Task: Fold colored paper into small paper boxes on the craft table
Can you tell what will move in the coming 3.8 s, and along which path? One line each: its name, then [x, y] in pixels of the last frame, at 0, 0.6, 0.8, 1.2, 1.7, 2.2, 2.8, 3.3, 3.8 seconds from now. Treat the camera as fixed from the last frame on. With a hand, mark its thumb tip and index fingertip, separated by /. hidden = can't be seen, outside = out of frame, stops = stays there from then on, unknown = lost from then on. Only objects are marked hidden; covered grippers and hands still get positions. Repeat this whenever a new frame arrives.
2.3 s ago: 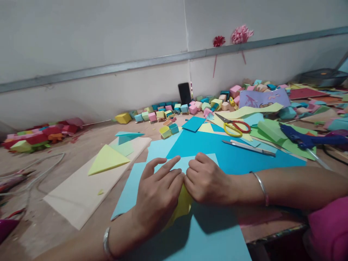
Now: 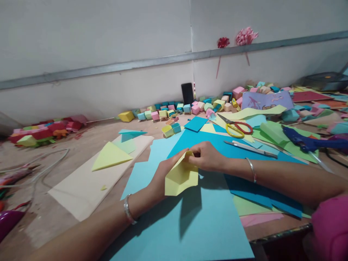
yellow origami paper box: [181, 176] [180, 172] [179, 169] [175, 147] [185, 142] [184, 146] [185, 151] [190, 152] [187, 153]
left hand: [187, 170]/[191, 154] [187, 173]/[187, 149] [187, 167]/[186, 148] [188, 165]/[188, 157] [185, 155]/[176, 141] [183, 154]/[181, 149] [183, 154]/[183, 152] [186, 158]/[187, 156] [185, 157]/[185, 156]
right hand: [188, 159]/[199, 160] [191, 161]/[198, 162] [190, 162]/[199, 165] [189, 150]/[189, 144] [192, 148]/[194, 144] [191, 150]/[187, 148] [190, 150]/[188, 153] [188, 152]/[188, 150] [188, 158]/[186, 153]

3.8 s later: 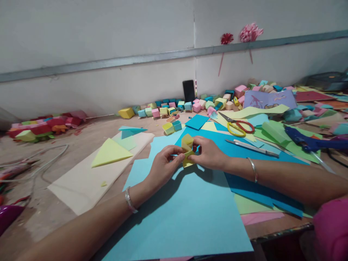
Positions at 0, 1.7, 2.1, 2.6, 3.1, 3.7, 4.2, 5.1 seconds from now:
yellow origami paper box: [188, 151] [188, 155] [183, 151] [185, 156] [190, 159] [189, 159] [190, 159] [193, 164]
right hand: [189, 156]/[187, 151] [193, 151]/[194, 152] [199, 150]/[187, 151] [191, 149]/[187, 149] [193, 148]/[190, 154] [192, 151]/[186, 154] [192, 148]/[193, 153] [193, 161]/[198, 164]

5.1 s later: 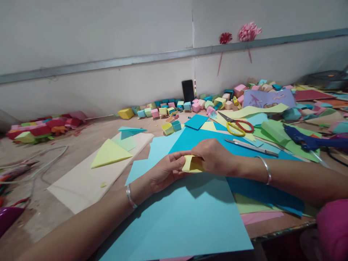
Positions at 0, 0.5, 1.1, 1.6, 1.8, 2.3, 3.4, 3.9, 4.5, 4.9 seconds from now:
yellow origami paper box: [192, 164] [192, 163] [191, 163] [185, 151] [181, 149] [175, 130] [151, 145] stops
small teal folded paper: [196, 122] [196, 122] [196, 122] [196, 122] [196, 122] hidden [195, 112] [193, 130] [185, 143] [185, 142]
left hand: [188, 160]/[194, 155] [189, 158]/[197, 157] [189, 157]/[197, 162] [180, 150]/[187, 146] [176, 148]/[183, 143] [205, 209]/[221, 188] [204, 202]/[216, 181] [184, 150]/[177, 140] [180, 150]/[178, 150] [178, 146]/[174, 150]
right hand: [193, 161]/[197, 164] [200, 161]/[198, 163] [196, 160]/[198, 159] [195, 134]/[189, 133] [194, 148]/[186, 148] [181, 135]/[180, 136] [201, 118]/[199, 117] [202, 115]/[200, 114] [194, 130]/[193, 127] [194, 129]/[196, 130]

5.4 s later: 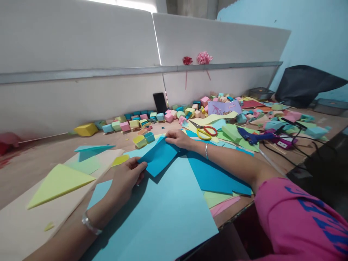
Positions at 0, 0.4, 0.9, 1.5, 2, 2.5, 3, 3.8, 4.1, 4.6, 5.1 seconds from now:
small teal folded paper: [159, 157] [163, 155] [170, 172] [167, 170] [162, 169] [161, 171] [161, 171] [161, 172] [161, 171] [162, 175] [154, 173]
silver craft knife: [213, 151] [213, 151] [211, 147] [182, 134] [174, 145] [178, 149] [181, 149] [182, 148] [183, 149] [183, 154] [177, 154]
left hand: [151, 162]/[146, 164] [153, 161]/[149, 154] [158, 168]/[160, 161] [153, 166]/[155, 159] [150, 163]/[150, 160] [148, 163]/[148, 159] [147, 163]/[147, 160] [147, 163]/[148, 160] [146, 163]/[147, 160] [161, 174]/[166, 166] [167, 180]/[172, 167]
right hand: [165, 140]/[167, 141] [174, 127]/[177, 130] [226, 150]/[224, 150] [200, 127]/[195, 129] [185, 144]/[181, 144] [187, 141]/[185, 144] [190, 141]/[188, 144] [191, 139]/[189, 143] [190, 141]/[188, 144] [189, 148]/[186, 149] [188, 149]/[182, 150]

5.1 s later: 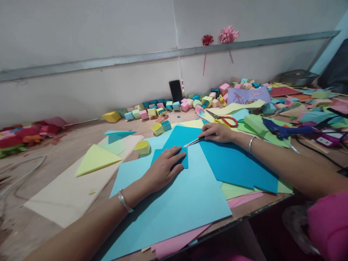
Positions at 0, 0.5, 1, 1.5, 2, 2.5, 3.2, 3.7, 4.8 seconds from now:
silver craft knife: [194, 142] [195, 144] [197, 144] [197, 146] [196, 150] [196, 152] [196, 152] [196, 156] [203, 129]
right hand: [204, 138]/[198, 138] [201, 139]/[197, 141] [203, 138]/[198, 141] [202, 140]/[197, 143] [200, 145]/[195, 148] [202, 145]/[197, 148] [202, 146]/[197, 149] [202, 150]/[197, 153] [207, 129]/[204, 127]

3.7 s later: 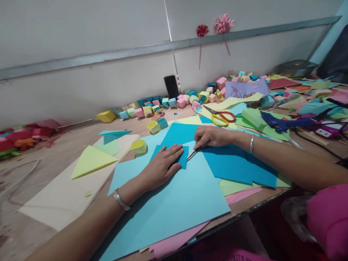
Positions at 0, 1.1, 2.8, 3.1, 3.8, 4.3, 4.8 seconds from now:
silver craft knife: [193, 154] [199, 125] [205, 125] stops
long pale yellow paper strip: [234, 101] [234, 101] [234, 101] [225, 103] hidden hidden [207, 161]
purple decorated paper: [246, 88] [246, 88] [246, 88] [252, 84] [188, 89] [195, 113] [172, 148]
right hand: [199, 147]/[194, 150] [204, 125]/[201, 124] [246, 95]/[248, 93] [229, 103]/[224, 104] [209, 81]/[206, 77] [219, 79]/[217, 96] [213, 126]/[221, 135]

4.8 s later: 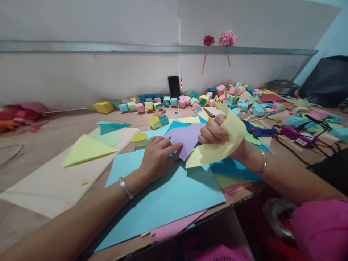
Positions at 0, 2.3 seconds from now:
long pale yellow paper strip: [226, 141] [286, 50]
purple decorated paper: [185, 138] [254, 110]
right hand: [221, 122]/[224, 132] [288, 64]/[290, 65]

